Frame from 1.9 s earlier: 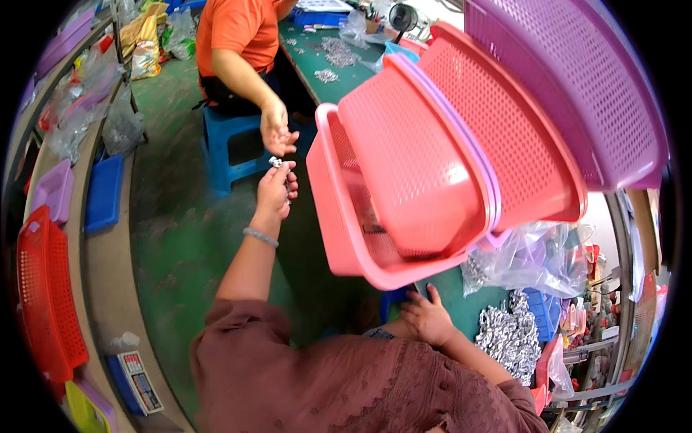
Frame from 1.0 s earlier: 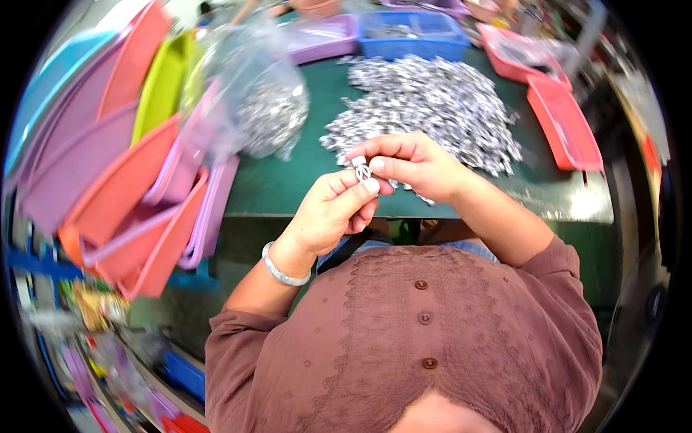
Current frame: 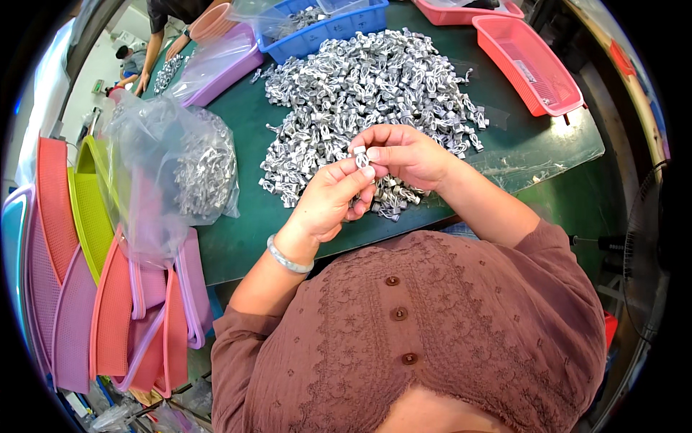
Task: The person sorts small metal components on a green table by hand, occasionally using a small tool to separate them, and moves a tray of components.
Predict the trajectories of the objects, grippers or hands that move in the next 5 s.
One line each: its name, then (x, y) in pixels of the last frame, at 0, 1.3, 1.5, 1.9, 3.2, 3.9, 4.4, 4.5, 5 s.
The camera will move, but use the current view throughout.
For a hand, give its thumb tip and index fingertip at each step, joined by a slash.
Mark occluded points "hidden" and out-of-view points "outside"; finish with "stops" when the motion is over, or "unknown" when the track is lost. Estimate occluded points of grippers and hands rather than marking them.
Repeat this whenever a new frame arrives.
small silver metal clip: (362, 158) (379, 146) (378, 149) (375, 173) hidden hidden hidden hidden hidden
left hand: (371, 169)/(382, 174) (331, 148)/(366, 149) (331, 149)/(367, 148) (334, 152)/(367, 145) (304, 168)/(305, 154) (265, 238)/(258, 229) (262, 244)/(255, 237) (264, 246)/(255, 240) (264, 257)/(251, 253)
right hand: (372, 153)/(356, 148) (380, 130)/(384, 127) (376, 142)/(374, 134) (371, 159)/(364, 148) (393, 162)/(391, 148) outside outside outside outside

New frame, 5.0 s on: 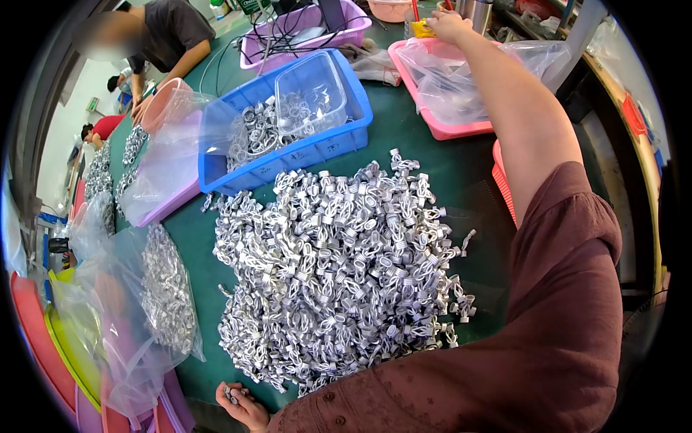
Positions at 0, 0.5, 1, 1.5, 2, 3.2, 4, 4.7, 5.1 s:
small silver metal clip: hidden hidden hidden hidden hidden (289, 404) (307, 395) stops
small silver metal clip: hidden hidden hidden hidden hidden (281, 407) (298, 400) (297, 397) (302, 398)
small silver metal clip: hidden hidden hidden hidden hidden (271, 410) (286, 404) stops
red pencil with yellow band: (415, 11) (415, 11) (415, 11) (431, 14) (458, 21) (337, 411) (372, 405) (353, 406) (352, 407)
right hand: (425, 21)/(430, 14) (432, 16)/(435, 10) (427, 16)/(436, 10) outside outside (299, 407)/(286, 395) (330, 398)/(321, 390) (322, 402)/(314, 405) (330, 399)/(319, 406)

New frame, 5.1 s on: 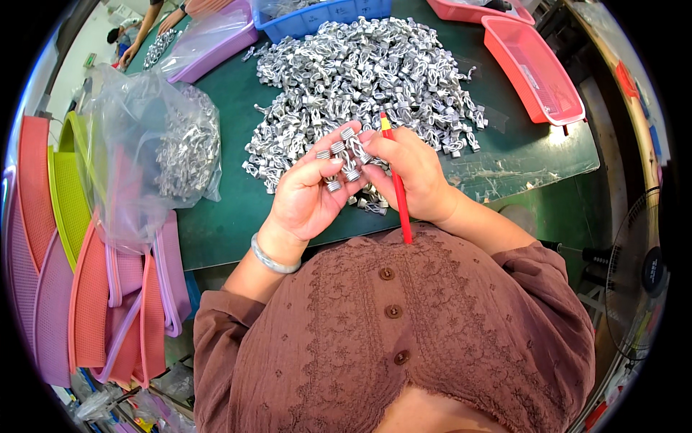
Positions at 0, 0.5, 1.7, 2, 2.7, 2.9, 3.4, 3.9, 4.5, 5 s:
small silver metal clip: (329, 173) (329, 165) (314, 161) stops
red pencil with yellow band: (397, 179) (426, 155) (417, 170) (414, 172) (416, 171) (414, 174) (419, 167) (416, 171) (417, 171) (424, 167)
left hand: (337, 160)/(354, 128) (336, 143)/(347, 132) (334, 146)/(342, 142) (333, 146)/(342, 143) (332, 150)/(339, 144) (333, 150)/(340, 144) (336, 151)/(341, 145) (338, 151)/(345, 144) unknown
right hand: (374, 165)/(371, 145) (382, 145)/(381, 126) (374, 161)/(371, 148) (372, 162)/(367, 151) (371, 163)/(366, 151) (371, 164)/(366, 153) (374, 160)/(369, 148) (373, 164)/(368, 154) (372, 164)/(367, 155) (377, 160)/(373, 153)

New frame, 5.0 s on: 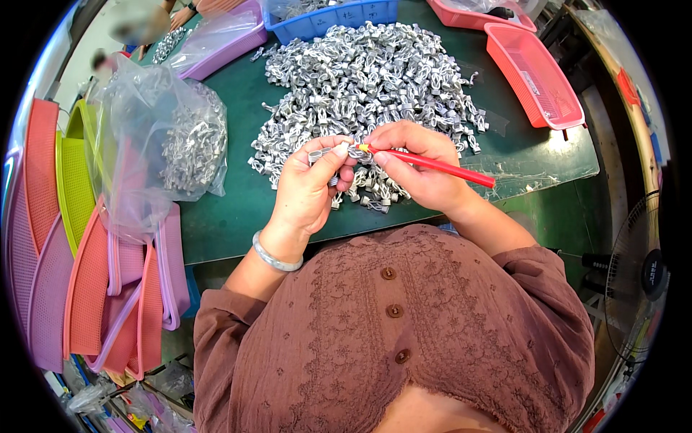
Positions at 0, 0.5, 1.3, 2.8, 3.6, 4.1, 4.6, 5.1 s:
small silver metal clip: (358, 154) (359, 154) (357, 141) (350, 145) (354, 169) (348, 168) (346, 169) hidden
small silver metal clip: hidden hidden (344, 166) (351, 163) (361, 145) (351, 152) (353, 152) (347, 147)
small silver metal clip: (318, 158) (318, 158) (327, 178) (327, 170) (330, 180) (319, 172) (315, 166) (309, 164)
red pencil with yellow band: (426, 163) (445, 149) (395, 180) (419, 158) (429, 142) (400, 177) (403, 174) (412, 187)
left hand: (342, 148)/(348, 141) (341, 149)/(348, 140) (316, 142)/(348, 129) (304, 138)/(339, 118) (328, 146)/(353, 143) (330, 147)/(345, 133) (334, 145)/(345, 132) (329, 143)/(337, 128)
right hand: (381, 157)/(378, 150) (398, 135)/(388, 120) (371, 168)/(365, 155) (371, 150)/(378, 133) (386, 135)/(388, 119) (370, 164)/(371, 151) (374, 162)/(373, 142) (377, 169)/(376, 152)

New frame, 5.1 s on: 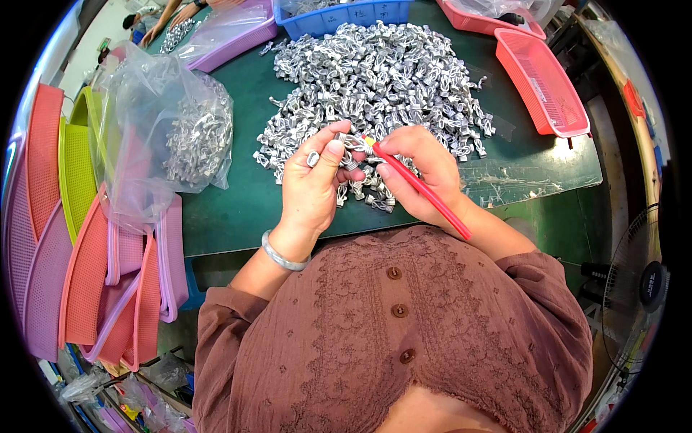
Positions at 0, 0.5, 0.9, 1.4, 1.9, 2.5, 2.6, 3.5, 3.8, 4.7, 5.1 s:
small silver metal clip: (316, 160) (315, 162) (315, 163) (313, 161) (316, 163) (314, 162) (314, 162) (337, 174) (341, 168) (343, 166) (338, 163)
red pencil with yellow band: (418, 187) (408, 187) (413, 189) (424, 180) (409, 189) (416, 175) (416, 174) (402, 180) (402, 184) (385, 199) (383, 199)
left hand: (337, 140)/(345, 125) (336, 140)/(346, 126) (337, 143)/(345, 128) (333, 140)/(344, 129) (338, 145)/(349, 131) (335, 143)/(348, 132) (336, 144)/(349, 133) (328, 143)/(352, 128) (310, 136)/(358, 124) (321, 146)/(356, 125) (308, 136)/(356, 126)
right hand: (384, 167)/(384, 150) (373, 170)/(374, 157) (380, 168)/(380, 158) (389, 159)/(389, 145) (374, 175)/(370, 162) (386, 162)/(385, 137) (385, 163)/(384, 137) (377, 169)/(375, 142) (379, 172)/(376, 147) (363, 179)/(356, 166) (360, 180)/(350, 160)

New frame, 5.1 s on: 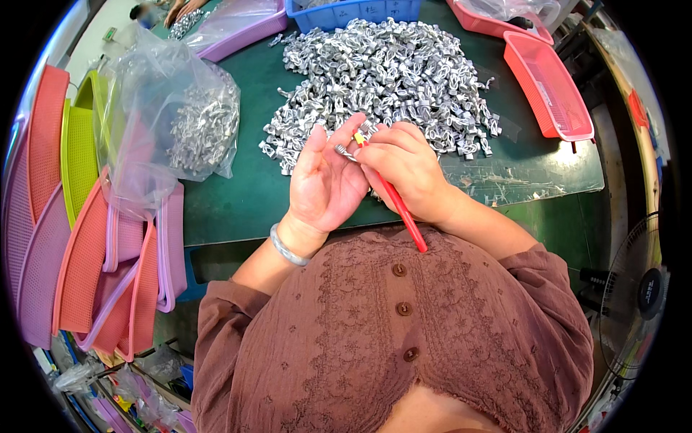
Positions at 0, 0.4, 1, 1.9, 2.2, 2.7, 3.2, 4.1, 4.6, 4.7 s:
small silver metal clip: (347, 154) (363, 149) (370, 138) (360, 143) (359, 143) (363, 143) (361, 144) (367, 144) hidden hidden
red pencil with yellow band: (391, 192) (397, 187) (405, 169) (426, 174) (426, 177) (429, 169) (427, 173) (426, 172) (435, 185) (457, 175)
left hand: (318, 126)/(366, 119) (350, 138)/(367, 131) (358, 144)/(365, 138) (355, 143)/(356, 143) (355, 142)/(357, 145) (359, 142)/(360, 145) (357, 143)/(357, 146) (359, 145)/(361, 147) (371, 130)/(385, 122) (384, 127)/(395, 119)
right hand: (369, 172)/(360, 151) (378, 166)/(371, 142) (387, 147)/(392, 131) (389, 160)/(384, 143) (386, 160)/(384, 147) (391, 150)/(388, 137) (388, 157)/(384, 142) (388, 156)/(387, 131) (403, 165)/(413, 135) (431, 152)/(438, 126)

